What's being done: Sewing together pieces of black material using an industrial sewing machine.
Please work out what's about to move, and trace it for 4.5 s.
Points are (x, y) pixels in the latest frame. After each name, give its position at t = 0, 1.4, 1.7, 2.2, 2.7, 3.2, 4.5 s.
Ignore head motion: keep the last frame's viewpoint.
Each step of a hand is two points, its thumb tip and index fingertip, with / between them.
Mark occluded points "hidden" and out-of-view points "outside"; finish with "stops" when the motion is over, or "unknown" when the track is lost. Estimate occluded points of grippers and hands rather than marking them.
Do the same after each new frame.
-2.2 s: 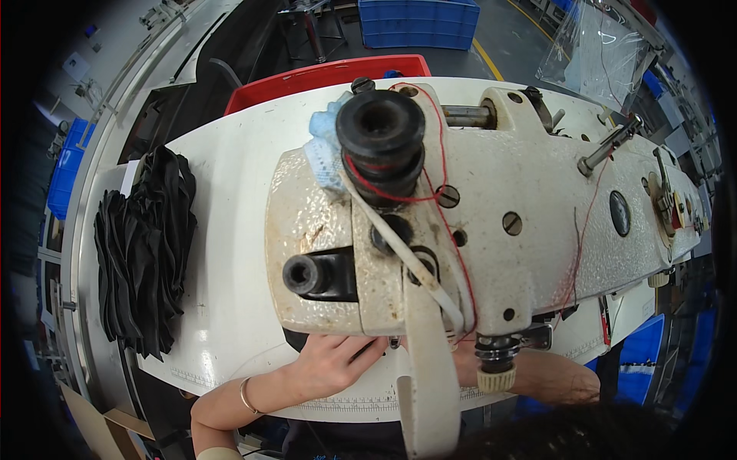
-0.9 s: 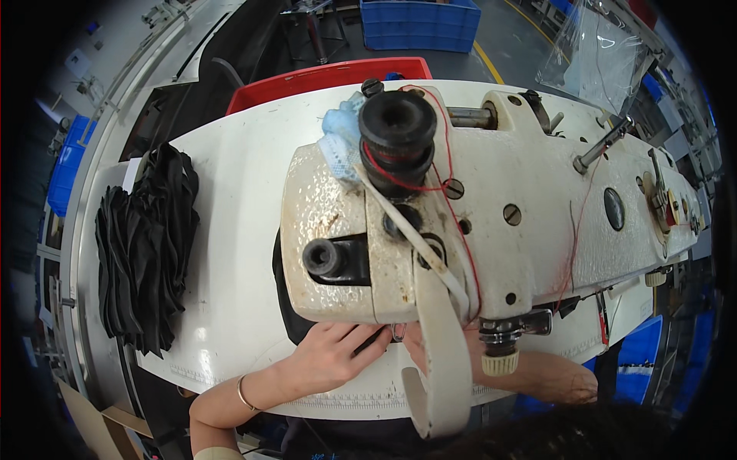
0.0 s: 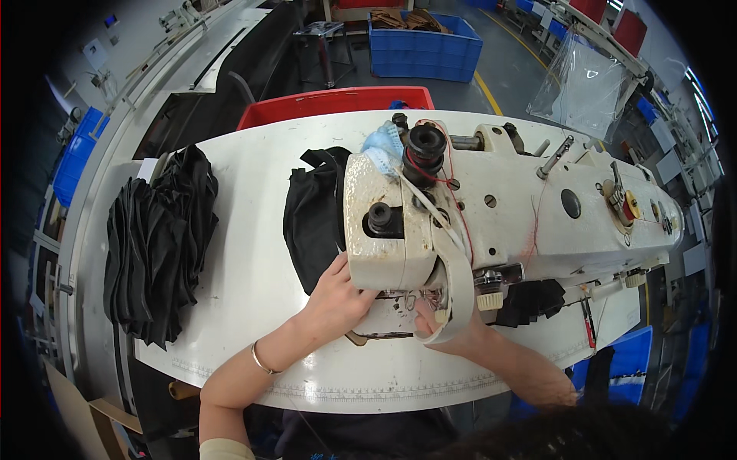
black fabric panel: (317, 221) (609, 390) (605, 386) (605, 386) (605, 386) (605, 386) hidden
left hand: (367, 296)/(381, 278) (393, 415)/(415, 394) (413, 402)/(435, 382) (406, 400)/(419, 397) (385, 390)/(387, 386) (391, 392)/(393, 388) outside
right hand: (423, 316)/(413, 299) (607, 431)/(633, 409) (523, 385)/(540, 368) (547, 380)/(544, 383) (612, 277)/(633, 264) (618, 285)/(640, 269) (378, 390)/(356, 366)

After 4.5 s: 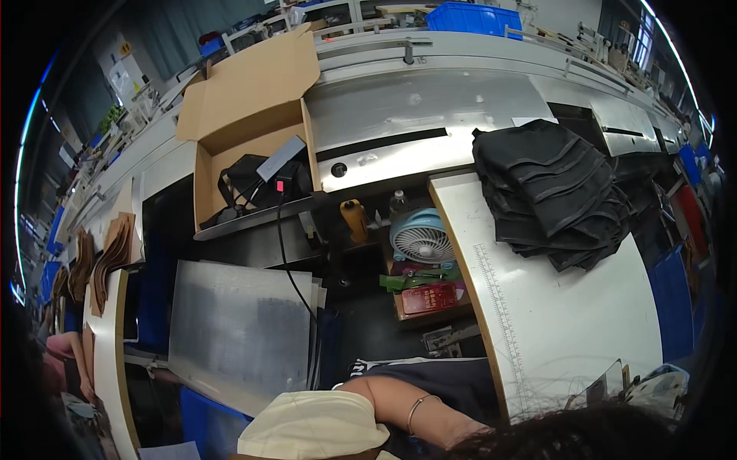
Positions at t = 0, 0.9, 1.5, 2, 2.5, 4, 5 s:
white earbud charging case: hidden hidden hidden hidden hidden (360, 269) (382, 313)
left hand: (494, 415)/(478, 434) (519, 436)/(502, 451) (476, 328)/(468, 359) (331, 260)/(332, 253) (334, 267)/(328, 262) (360, 270)/(360, 271) (383, 315)/(391, 302)
right hand: (510, 437)/(541, 417) (516, 443)/(546, 422) outside/(537, 459) outside/(520, 456) (520, 442)/(527, 432) (429, 384)/(435, 369) (391, 315)/(390, 316)

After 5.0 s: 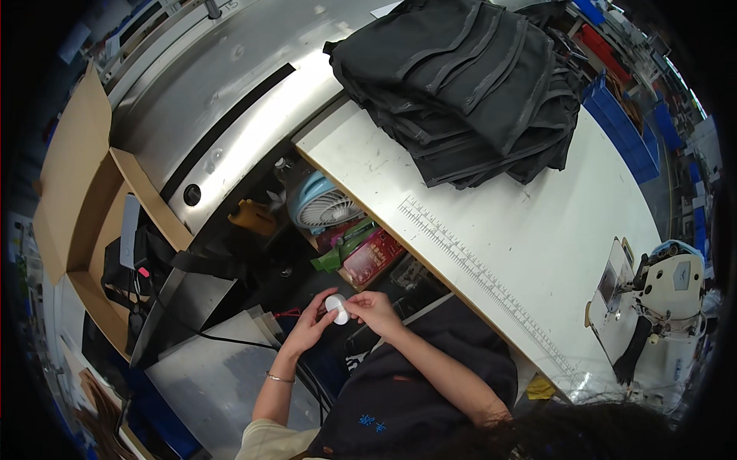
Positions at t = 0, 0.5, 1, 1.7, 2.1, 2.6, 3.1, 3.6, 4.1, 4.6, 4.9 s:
white wireless earbud: hidden hidden (345, 309) (343, 314) (466, 345) (543, 289) stops
white wireless earbud: hidden hidden hidden hidden hidden hidden hidden hidden hidden (378, 322) (348, 320)
left hand: (338, 313)/(337, 290) (356, 327)/(344, 291) (358, 333)/(340, 296) (354, 338)/(332, 305) (352, 332)/(328, 300) (352, 332)/(328, 302) (355, 332)/(331, 301) stops
right hand: (346, 304)/(345, 304) (354, 310)/(357, 306) (359, 307)/(357, 301) (344, 329)/(344, 321) (462, 348)/(464, 329) (557, 313)/(568, 300) unknown

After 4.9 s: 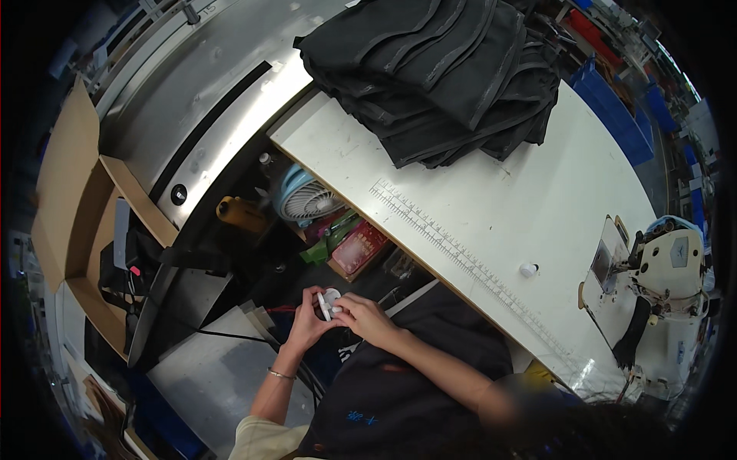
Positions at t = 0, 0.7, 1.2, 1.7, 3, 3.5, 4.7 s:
left hand: (346, 322)/(324, 292) (347, 323)/(323, 292) (346, 320)/(323, 288) (351, 322)/(331, 285) (233, 273)/(219, 282) (240, 278)/(227, 268) (246, 279)/(227, 283)
right hand: (339, 315)/(338, 307) (331, 311)/(338, 309) (333, 308)/(330, 293) (340, 298)/(341, 299) (370, 305)/(359, 306) (431, 363)/(427, 349) outside

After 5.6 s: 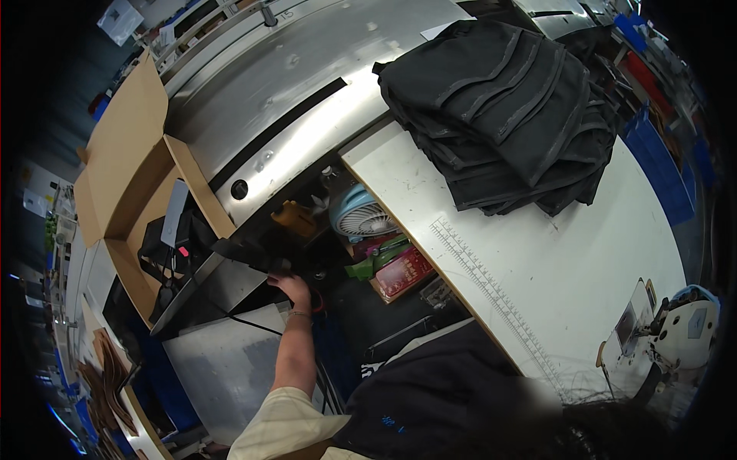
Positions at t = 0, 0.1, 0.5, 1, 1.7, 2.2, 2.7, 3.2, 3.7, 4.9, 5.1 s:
black fabric panel with white label: hidden hidden hidden hidden hidden (488, 70) (494, 63) (482, 58) (582, 30) (569, 316) (570, 313)
left hand: (289, 273)/(266, 269) (288, 271)/(262, 266) (283, 264)/(265, 262) (289, 264)/(276, 263) (309, 270)/(306, 269) (417, 117)/(426, 77) (442, 77)/(450, 72) (437, 106)/(447, 83) (406, 104)/(414, 95) (575, 358)/(586, 331) (563, 342)/(575, 326)
right hand: outside outside outside (507, 456)/(515, 438) (523, 424)/(533, 411) (558, 361)/(567, 341) (429, 95)/(446, 50) (456, 82)/(436, 89) (654, 88)/(641, 66) (501, 394)/(521, 377) (481, 405)/(502, 381)

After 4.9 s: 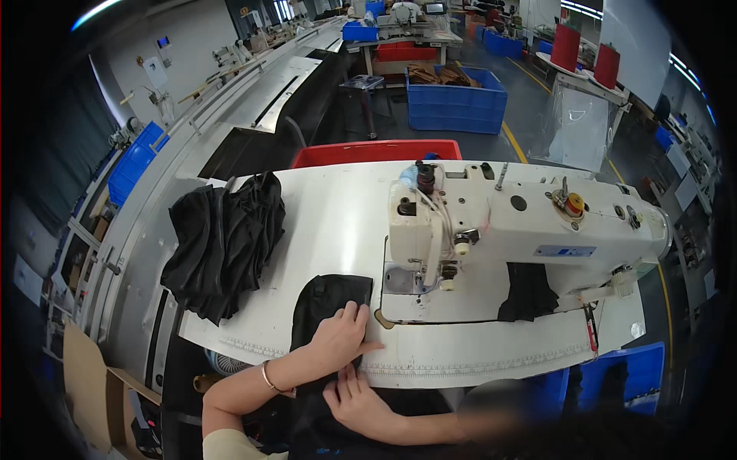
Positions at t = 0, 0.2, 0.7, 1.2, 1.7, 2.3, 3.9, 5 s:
black fabric panel with white label: (329, 322) (326, 320) (309, 315) (365, 323) (376, 309) (377, 306) (377, 297) (377, 297)
left hand: (377, 337)/(362, 316) (360, 335)/(356, 319) (353, 295)/(358, 287) (391, 273)/(398, 261) (414, 262)/(418, 243) (411, 257)/(419, 239) (453, 374)/(455, 368) (498, 252)/(502, 240)
right hand: (338, 399)/(339, 380) (317, 414)/(309, 392) (357, 343)/(353, 327) (402, 356)/(398, 331) (417, 350)/(407, 327) (415, 358)/(410, 332) (517, 230)/(524, 214) (511, 241)/(511, 232)

